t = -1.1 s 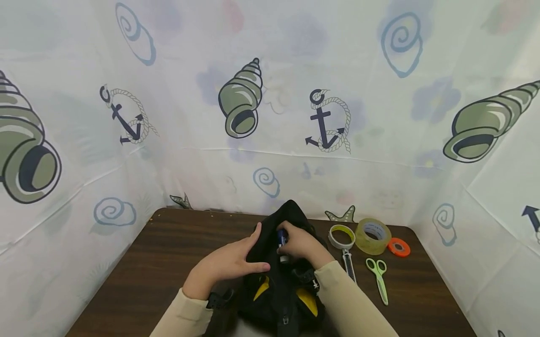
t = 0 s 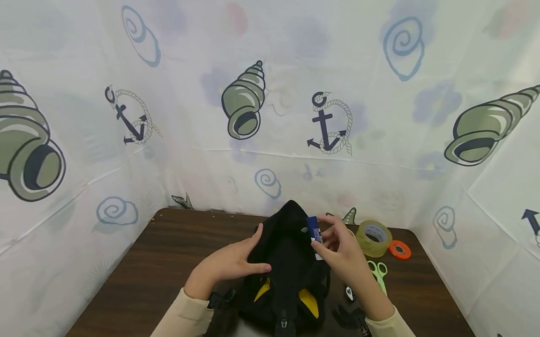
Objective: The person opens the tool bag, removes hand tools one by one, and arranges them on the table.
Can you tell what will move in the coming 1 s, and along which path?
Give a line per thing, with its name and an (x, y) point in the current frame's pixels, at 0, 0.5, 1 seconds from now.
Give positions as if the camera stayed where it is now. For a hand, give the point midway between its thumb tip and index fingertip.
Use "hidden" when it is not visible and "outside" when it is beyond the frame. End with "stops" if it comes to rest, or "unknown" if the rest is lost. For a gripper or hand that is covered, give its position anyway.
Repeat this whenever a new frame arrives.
small blue and white box: (316, 236) (363, 252) hidden
right hand: (307, 231) (355, 249) unknown

